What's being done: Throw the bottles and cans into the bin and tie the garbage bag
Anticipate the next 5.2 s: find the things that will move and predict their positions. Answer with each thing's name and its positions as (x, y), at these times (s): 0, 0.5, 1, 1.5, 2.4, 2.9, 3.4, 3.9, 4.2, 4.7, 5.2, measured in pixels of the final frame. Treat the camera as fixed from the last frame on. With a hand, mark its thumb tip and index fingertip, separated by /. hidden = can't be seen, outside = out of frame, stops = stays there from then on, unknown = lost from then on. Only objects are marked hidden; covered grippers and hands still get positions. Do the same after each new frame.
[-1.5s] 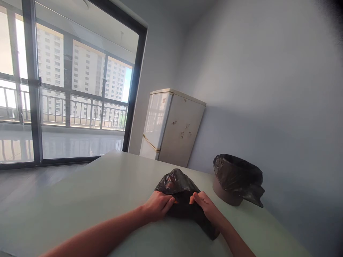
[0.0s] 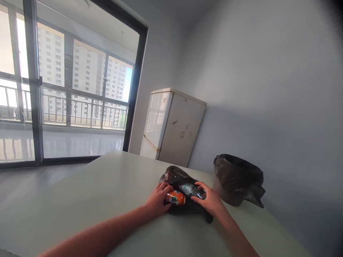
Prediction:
clear water bottle with teal cap: (191, 191) (191, 185) (188, 193) (186, 196) (142, 154) (125, 157) (125, 157) (128, 156) (127, 157) stops
orange soda can: (175, 198) (176, 199) (177, 207) (177, 207) (174, 196) stops
left hand: (167, 205)/(174, 192) (172, 204)/(175, 181) (172, 200)/(176, 182) (170, 201)/(176, 183) (146, 161)/(139, 156) (131, 164)/(122, 162) (132, 163)/(122, 159) (132, 160)/(122, 154) (132, 161)/(122, 156) (131, 155)/(121, 151) (171, 194)/(175, 183)
right hand: (194, 197)/(195, 185) (193, 191)/(197, 178) (194, 202)/(197, 188) (195, 206)/(194, 189) (185, 208)/(183, 208) (185, 208)/(184, 209) (187, 201)/(188, 200) (186, 202)/(184, 199) (188, 198)/(186, 196) (187, 197)/(185, 195) (183, 202)/(179, 186)

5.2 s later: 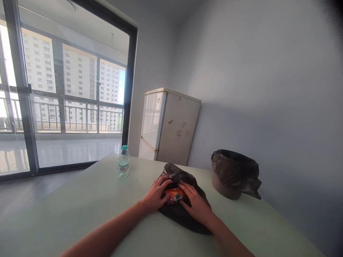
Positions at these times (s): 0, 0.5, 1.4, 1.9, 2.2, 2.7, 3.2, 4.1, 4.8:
orange soda can: (174, 196) (175, 198) (174, 189) (170, 186) (150, 168) (140, 168) (137, 167) (143, 171) (143, 171)
left hand: (170, 195)/(173, 183) (171, 204)/(175, 189) (172, 202)/(171, 183) (168, 195)/(167, 178) (153, 175)/(147, 169) (144, 173)/(137, 169) (141, 172)/(134, 170) (147, 178)/(142, 172) (145, 175)/(140, 168)
right hand: (182, 201)/(178, 185) (180, 207)/(176, 190) (185, 196)/(183, 186) (183, 197)/(180, 189) (184, 197)/(180, 192) (183, 199)/(179, 197) (182, 200)/(178, 199) (186, 194)/(182, 194) (188, 196)/(183, 194)

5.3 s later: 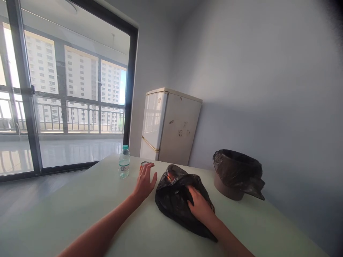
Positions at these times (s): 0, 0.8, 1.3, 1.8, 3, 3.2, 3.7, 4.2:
black plastic bag: (181, 199) (185, 203) (187, 203) (186, 204) (185, 200) (183, 200) (180, 196) (179, 192)
clear water bottle with teal cap: hidden hidden hidden hidden hidden (203, 194) (197, 197) (193, 198)
left hand: (156, 174)/(155, 167) (169, 206)/(176, 195) (168, 206)/(173, 208) (170, 206)/(174, 205) (169, 202)/(174, 200) (169, 202)/(173, 197) (162, 196)/(170, 198) (168, 187)/(173, 182)
right hand: (191, 199)/(185, 185) (187, 202)/(181, 194) (194, 198)/(191, 190) unknown

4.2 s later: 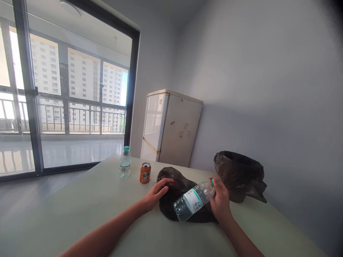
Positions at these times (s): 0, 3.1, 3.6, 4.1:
black plastic bag: (180, 193) (189, 196) stops
clear water bottle with teal cap: (194, 200) (87, 191) (88, 188) (95, 188)
left hand: (168, 188)/(174, 183) (175, 214)/(177, 204) stops
right hand: (214, 180)/(209, 180) (77, 225)/(88, 199) (78, 222)/(88, 199) (86, 219)/(97, 196)

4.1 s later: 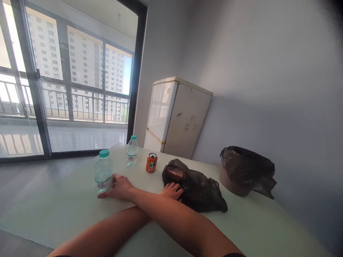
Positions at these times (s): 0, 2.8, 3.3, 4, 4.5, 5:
black plastic bag: (194, 188) (192, 208) (196, 205) (201, 201) (201, 202) (196, 212)
orange soda can: (175, 173) (222, 203) (152, 179) (123, 192) stops
left hand: (180, 201)/(182, 193) (173, 190)/(177, 183) unknown
right hand: (98, 202)/(106, 182) (226, 213)/(215, 186) (151, 177)/(155, 167) (115, 197)/(122, 176) (117, 210)/(130, 176) (199, 174)/(199, 179)

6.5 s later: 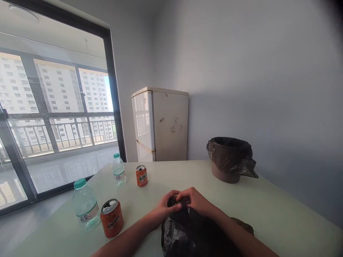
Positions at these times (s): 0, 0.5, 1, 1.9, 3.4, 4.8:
black plastic bag: (193, 232) (192, 230) (183, 228) (188, 196) (171, 217) (174, 205)
right hand: (179, 209)/(178, 207) (181, 205)/(174, 196) (180, 199)/(183, 198) (198, 173)/(197, 179) (186, 205)/(183, 206) (173, 214)/(172, 189)

